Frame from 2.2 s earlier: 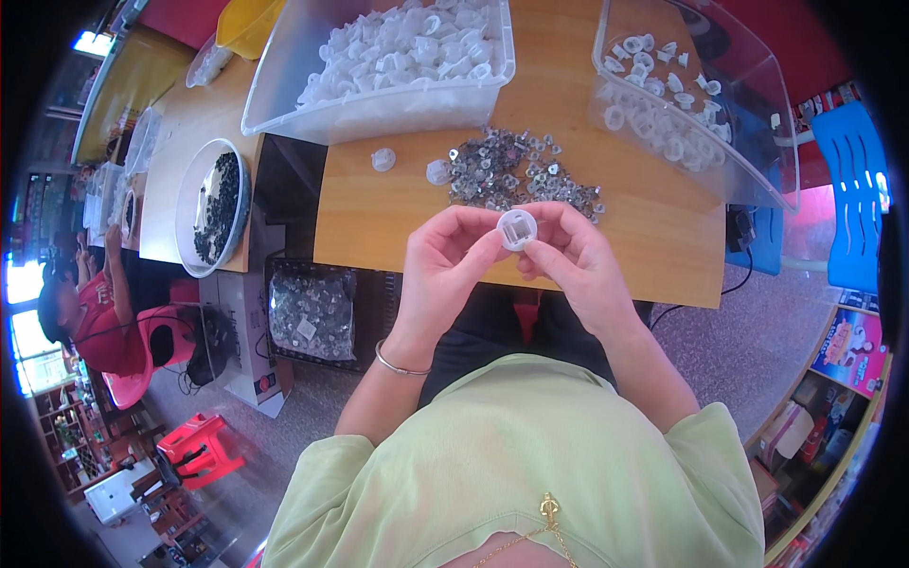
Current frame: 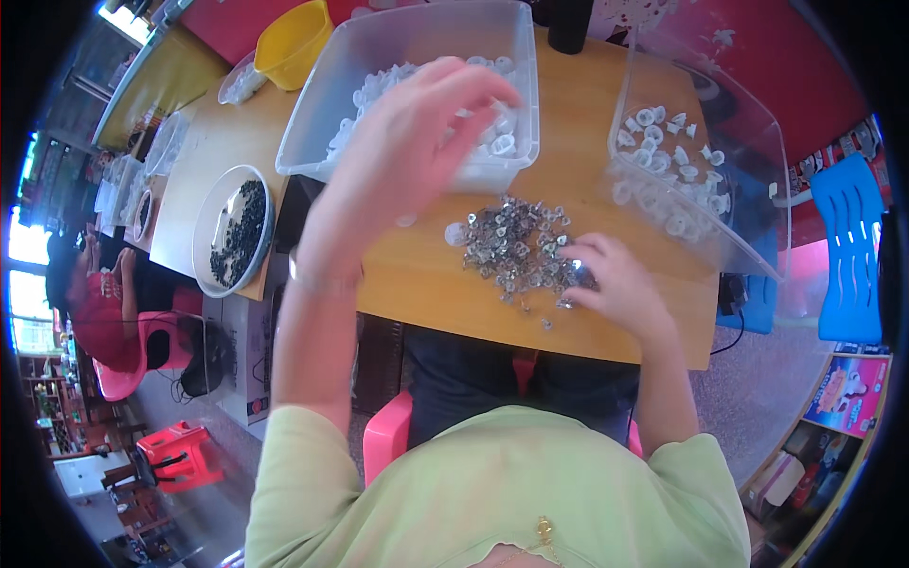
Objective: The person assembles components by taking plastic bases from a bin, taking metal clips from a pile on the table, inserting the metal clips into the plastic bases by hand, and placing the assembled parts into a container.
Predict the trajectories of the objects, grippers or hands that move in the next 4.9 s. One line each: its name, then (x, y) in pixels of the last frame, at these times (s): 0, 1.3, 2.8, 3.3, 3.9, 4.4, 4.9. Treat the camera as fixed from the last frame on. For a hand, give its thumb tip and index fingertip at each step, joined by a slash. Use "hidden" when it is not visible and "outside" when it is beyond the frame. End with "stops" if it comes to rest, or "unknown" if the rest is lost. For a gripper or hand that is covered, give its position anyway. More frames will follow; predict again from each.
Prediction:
small metal clip: hidden (571, 260) (549, 312) (551, 307) (547, 301) (545, 311) (542, 321)
left hand: (451, 136)/(459, 122) (498, 294)/(518, 272) (488, 299)/(516, 281) (491, 300)/(515, 280) (519, 322)/(523, 269) (529, 339)/(528, 297) (523, 329)/(525, 287)
right hand: (575, 284)/(571, 248) (585, 261)/(583, 251) (559, 312)/(567, 307) (559, 312)/(563, 305) (557, 308)/(565, 299) (552, 311)/(559, 303) (553, 316)/(559, 309)

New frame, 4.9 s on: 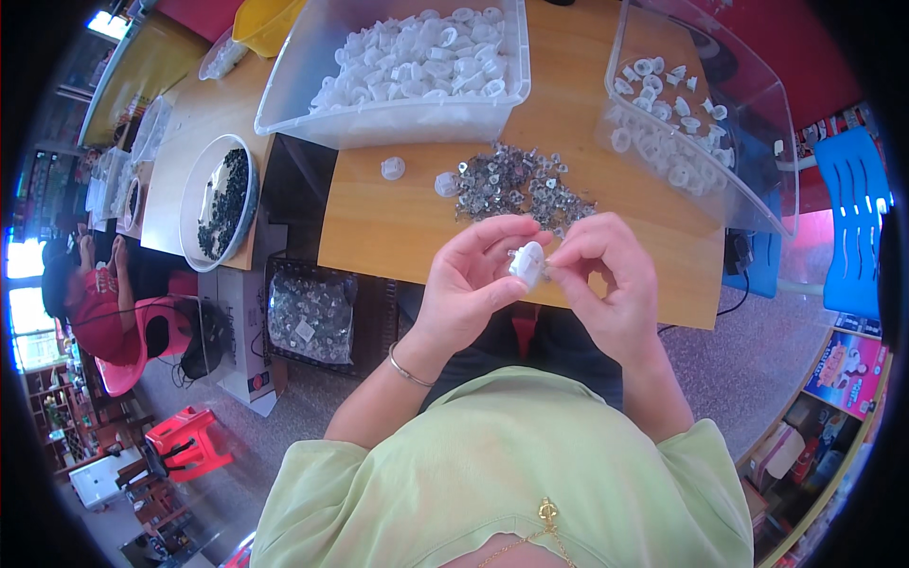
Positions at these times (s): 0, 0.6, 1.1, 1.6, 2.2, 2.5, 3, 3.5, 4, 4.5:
left hand: (527, 277)/(528, 232) (528, 294)/(513, 243) (534, 299)/(517, 251) (532, 296)/(522, 259) (534, 301)/(530, 255) (536, 302)/(531, 259) (534, 301)/(531, 271) (530, 296)/(527, 255) (532, 296)/(529, 258) (535, 296)/(535, 255)
right hand: (558, 264)/(565, 256) (547, 276)/(555, 267) (547, 277)/(557, 266) (554, 280)/(558, 267) (549, 281)/(563, 267) (546, 280)/(558, 267) (545, 279)/(560, 267) (542, 268)/(554, 242) stops

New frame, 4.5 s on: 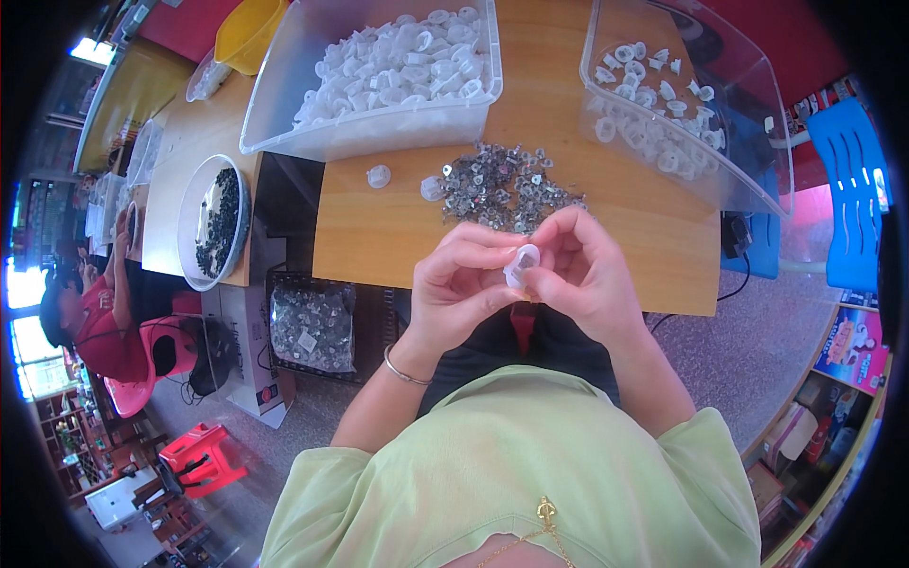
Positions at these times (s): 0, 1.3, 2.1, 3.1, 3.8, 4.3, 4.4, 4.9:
white round plastic base: (521, 266) (521, 242) (526, 238) (530, 237) (525, 229) (527, 226) (534, 227) (710, 84)
small metal clip: (525, 260) (499, 247) hidden hidden hidden hidden hidden hidden
left hand: (522, 295)/(517, 255) (508, 254)/(518, 222) (517, 253)/(521, 230) (520, 252)/(529, 230) (516, 230)/(523, 206) (524, 227)/(533, 203) (528, 228)/(537, 203) (379, 73)/(380, 48)
right hand: (532, 267)/(543, 241) (541, 249)/(540, 228) (531, 248)/(549, 236) (533, 242)/(548, 234) (543, 238)/(546, 218) (549, 231)/(550, 215) (551, 231)/(553, 218) (722, 107)/(723, 90)

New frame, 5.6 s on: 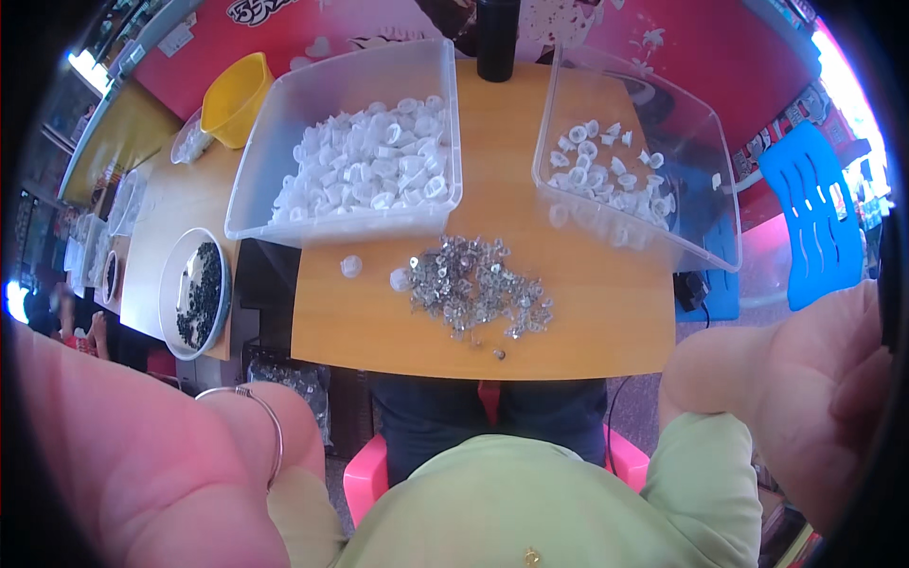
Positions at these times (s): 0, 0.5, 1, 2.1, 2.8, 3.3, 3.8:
white round plastic base: (401, 280) (401, 280) (401, 280) (385, 292) (430, 305) (435, 309) (439, 310)
right hand: (826, 360)/(836, 325) (742, 331)/(774, 281) (546, 322)/(535, 295) (558, 302)/(559, 289) (579, 281)/(575, 268) (582, 277)/(568, 261) (561, 291)/(546, 274)

